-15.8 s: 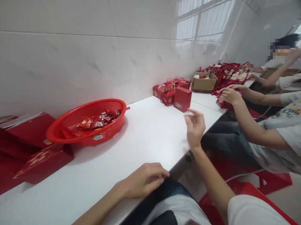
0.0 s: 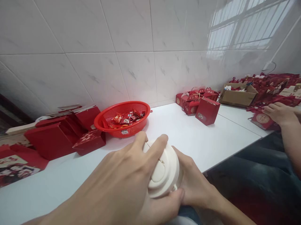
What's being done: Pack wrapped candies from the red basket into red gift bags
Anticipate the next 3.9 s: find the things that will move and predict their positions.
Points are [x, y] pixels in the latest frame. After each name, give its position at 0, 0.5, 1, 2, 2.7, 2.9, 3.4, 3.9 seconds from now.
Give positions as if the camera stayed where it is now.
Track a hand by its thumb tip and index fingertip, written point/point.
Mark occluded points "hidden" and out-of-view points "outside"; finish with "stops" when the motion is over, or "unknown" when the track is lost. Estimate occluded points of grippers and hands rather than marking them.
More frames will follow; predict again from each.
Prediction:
clear bottle with cream lid: [165, 172] [159, 192] [163, 209] [175, 205] [173, 181] [169, 169] [169, 188] [178, 205]
left hand: [169, 181]/[163, 141] outside/[193, 217] outside/[183, 187] outside/[185, 168] [184, 173]/[169, 153] [177, 154]/[161, 152] [171, 222]/[190, 180] outside/[183, 191]
right hand: [162, 193]/[158, 158] outside/[151, 171] outside/[153, 187] outside/[155, 194] [160, 208]/[160, 168] [161, 193]/[167, 166] [164, 224]/[161, 172] outside/[166, 186]

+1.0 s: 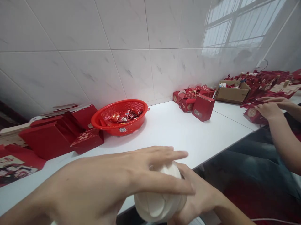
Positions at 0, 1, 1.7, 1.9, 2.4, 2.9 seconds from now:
clear bottle with cream lid: [160, 195] [171, 191] [169, 172] [165, 161] [166, 178] [174, 192]
left hand: outside/[177, 175] [170, 213]/[180, 158] [178, 162]/[166, 146] [172, 146]/[158, 145] [167, 204]/[184, 168] [181, 217]/[178, 179]
right hand: outside/[150, 178] outside/[153, 185] [158, 196]/[157, 161] [158, 184]/[163, 159] [161, 210]/[158, 164] outside/[163, 177]

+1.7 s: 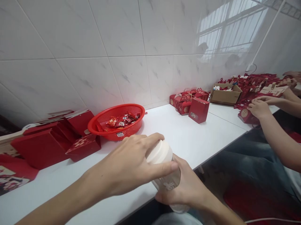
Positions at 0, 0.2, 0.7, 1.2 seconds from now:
clear bottle with cream lid: [166, 174] [163, 164] [163, 180] [172, 194]
left hand: [175, 164]/[163, 149] [168, 148]/[155, 148] [164, 205]/[180, 169] [179, 217]/[176, 181]
right hand: [156, 199]/[155, 164] [157, 187]/[161, 162] [160, 213]/[156, 168] outside/[161, 180]

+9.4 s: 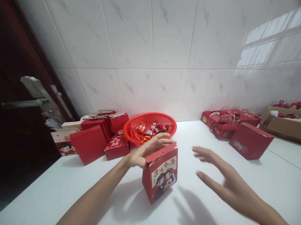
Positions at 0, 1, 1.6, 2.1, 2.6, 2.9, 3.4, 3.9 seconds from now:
red gift bag with wedding couple picture: [161, 173] [159, 165] [160, 166] stops
left hand: [150, 168]/[170, 137] [155, 142]/[156, 144] [156, 158]/[160, 150] [150, 123]/[150, 127] [156, 147]/[159, 138] [158, 142]/[161, 141] [158, 144]/[162, 144] [158, 127]/[157, 123]
right hand: [192, 167]/[186, 146] [165, 144]/[162, 147] [166, 153]/[163, 140] [178, 131]/[174, 132] [173, 132]/[170, 131] [172, 131]/[168, 130] [159, 122]/[158, 121] [162, 118]/[161, 119]

